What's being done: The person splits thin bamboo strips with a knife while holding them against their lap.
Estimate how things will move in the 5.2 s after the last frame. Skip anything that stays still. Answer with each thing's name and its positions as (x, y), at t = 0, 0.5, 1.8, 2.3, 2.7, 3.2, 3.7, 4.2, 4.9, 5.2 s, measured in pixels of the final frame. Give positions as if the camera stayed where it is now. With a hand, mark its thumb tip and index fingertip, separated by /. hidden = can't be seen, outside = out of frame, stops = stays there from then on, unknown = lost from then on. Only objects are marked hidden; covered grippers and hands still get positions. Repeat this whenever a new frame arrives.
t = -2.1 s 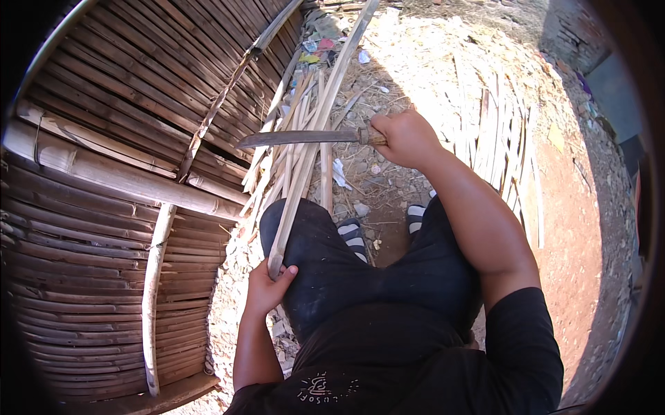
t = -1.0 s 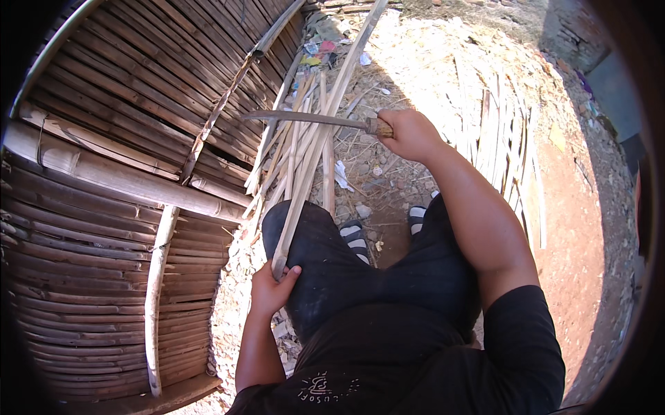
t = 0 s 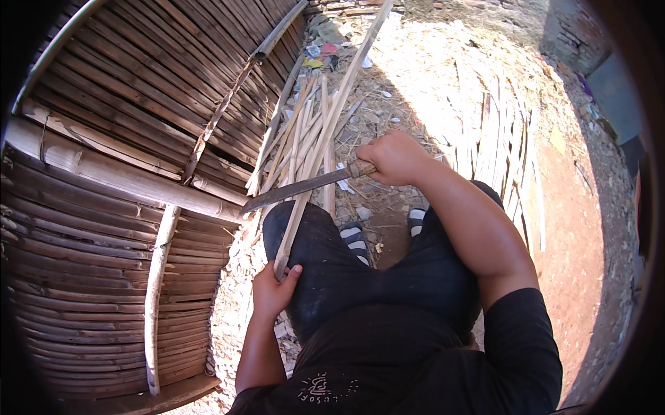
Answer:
machete knife with wooden handle: (312, 184) (338, 106) (347, 95) (317, 172) (326, 128) (342, 100) (313, 184) (317, 161) (326, 129) (315, 165)
right hand: (373, 173)/(371, 160) (391, 134)/(399, 126) (393, 132)/(403, 124) (376, 166)/(376, 152) (382, 147)/(389, 135) (398, 130)/(404, 122) (376, 168)/(371, 158) (381, 159)/(382, 147) (386, 147)/(390, 136) (378, 157)/(378, 145)

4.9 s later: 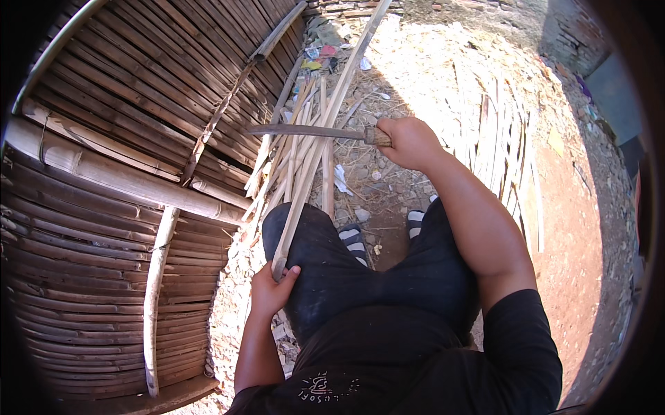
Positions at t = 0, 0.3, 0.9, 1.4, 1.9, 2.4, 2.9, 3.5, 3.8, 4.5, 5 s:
machete knife with wooden handle: (324, 132) (313, 167) (307, 197) (334, 105) (328, 120) (305, 201) (315, 156) (326, 146) (330, 128) (318, 168) (322, 165)
long pale bamboo strip: (321, 139) (320, 139) (316, 136) (320, 137) (319, 137) (310, 146) (313, 171) (315, 176) (315, 176) (317, 179) (322, 183)
left hand: (297, 269)/(285, 273) (297, 269)/(285, 274) (295, 268)/(284, 274) (296, 268)/(286, 275) (297, 268)/(285, 273) (282, 281)/(272, 286) (269, 309)/(263, 311) (274, 316)/(266, 318) (275, 315)/(266, 320) (274, 314)/(264, 317) (269, 313)/(260, 317)
right hand: (383, 149)/(387, 138) (375, 159)/(376, 147) (366, 178)/(364, 166) (388, 135)/(397, 125) (384, 141)/(389, 129) (365, 181)/(358, 169) (380, 153)/(379, 141) (390, 148)/(390, 134) (392, 144)/(392, 130) (382, 158)/(384, 147) (388, 158)/(387, 144)

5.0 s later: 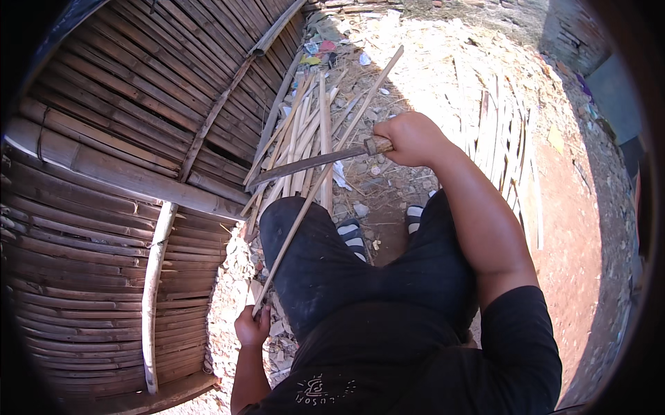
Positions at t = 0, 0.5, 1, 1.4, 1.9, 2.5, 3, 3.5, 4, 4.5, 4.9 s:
machete knife with wooden handle: (322, 159) (328, 145) (322, 159) (338, 105) (350, 91) (309, 149) (310, 135) (308, 135) (304, 141) (303, 162) (303, 185)
long pale bamboo strip: (321, 177) (319, 173) (318, 174) (315, 172) (312, 169) (308, 156) (308, 153) (304, 124) (300, 136) (312, 137) (312, 136)
left hand: (267, 308)/(259, 311) (270, 308)/(262, 311) (269, 309)/(260, 311) (272, 310)/(263, 313) (273, 310)/(265, 312) (282, 312)/(278, 316) (280, 314)/(279, 318) (300, 263)/(293, 266) (311, 263)/(297, 257) (315, 265)/(298, 260) (316, 266)/(299, 262)
right hand: (389, 151)/(387, 138) (395, 145)/(392, 131) (385, 163)/(385, 146) (389, 141)/(392, 127) (397, 131)/(402, 119) (378, 150)/(377, 137) (382, 144)/(379, 129) (379, 140)/(379, 129) (373, 147)/(368, 132) (371, 151)/(370, 139) (367, 168)/(363, 155)

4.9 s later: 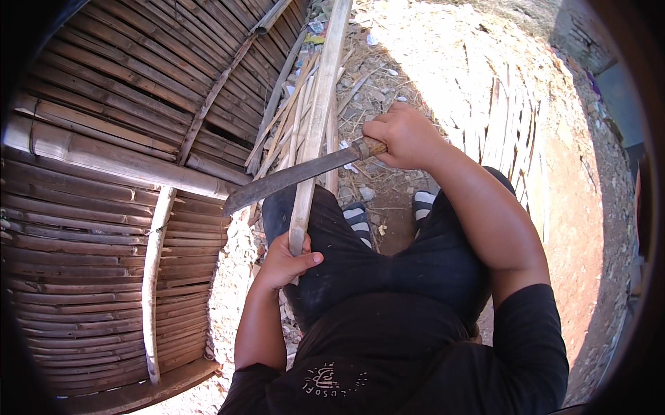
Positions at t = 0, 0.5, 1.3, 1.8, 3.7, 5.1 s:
machete knife with wooden handle: (309, 169) (318, 106) (309, 155) (308, 148) (301, 155) (305, 183)
right hand: (378, 152)/(374, 138) (395, 123)/(394, 107) (384, 149)/(379, 133) (384, 146)/(380, 130) (372, 151)/(370, 138) (374, 160)/(367, 146)

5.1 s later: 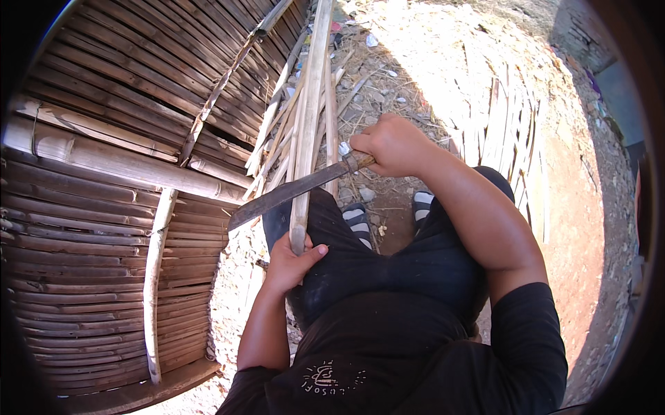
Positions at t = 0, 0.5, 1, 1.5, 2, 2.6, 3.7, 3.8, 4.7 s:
machete knife with wooden handle: (304, 184) (301, 167) (310, 135) (316, 130) (323, 108) (315, 117) (319, 140) (317, 161) (320, 136)
long pale bamboo strip: (309, 117) (309, 116) (316, 115) (326, 115) (329, 118) (315, 123) (328, 138) (330, 139) (334, 142)
left hand: (326, 247)/(308, 247) (326, 246)/(309, 246) (329, 245)/(311, 246) (332, 246)/(312, 246) (332, 248)/(312, 248) (294, 262)/(279, 266) (297, 290)/(286, 293) stops
right hand: (372, 161)/(366, 147) (371, 152)/(364, 139) (387, 137)/(384, 122) (390, 134)/(389, 120) (393, 124)/(393, 109) (392, 127)/(391, 113) (387, 147)/(385, 132) (382, 155)/(381, 141) (388, 142)/(388, 128)

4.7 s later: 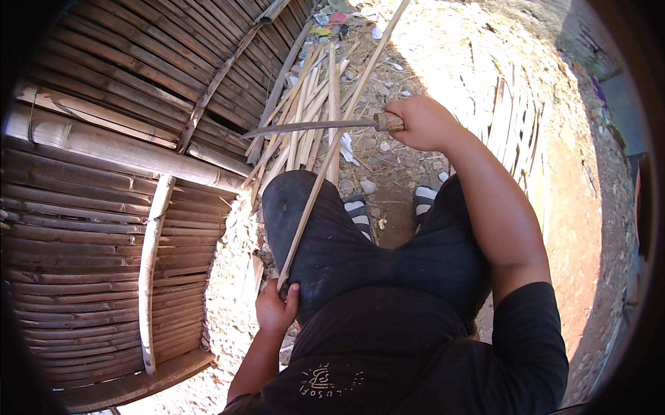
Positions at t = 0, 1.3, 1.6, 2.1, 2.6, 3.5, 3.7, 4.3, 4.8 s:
machete knife with wooden handle: (324, 124) (339, 83) (321, 149) (355, 54) (326, 124) (338, 86) (319, 173) (337, 89) (336, 85)
long pale bamboo strip: (338, 132) (339, 127) (340, 127) (341, 126) (342, 126) (339, 126) (340, 127) (335, 129) (325, 128)
right hand: (393, 134)/(394, 120) (401, 116)/(403, 102) (391, 140)/(387, 125) (405, 99)/(413, 95) (396, 127)/(396, 114) (402, 114)/(404, 100) (387, 153)/(380, 139) (400, 113)/(402, 98) (404, 109)/(404, 92)

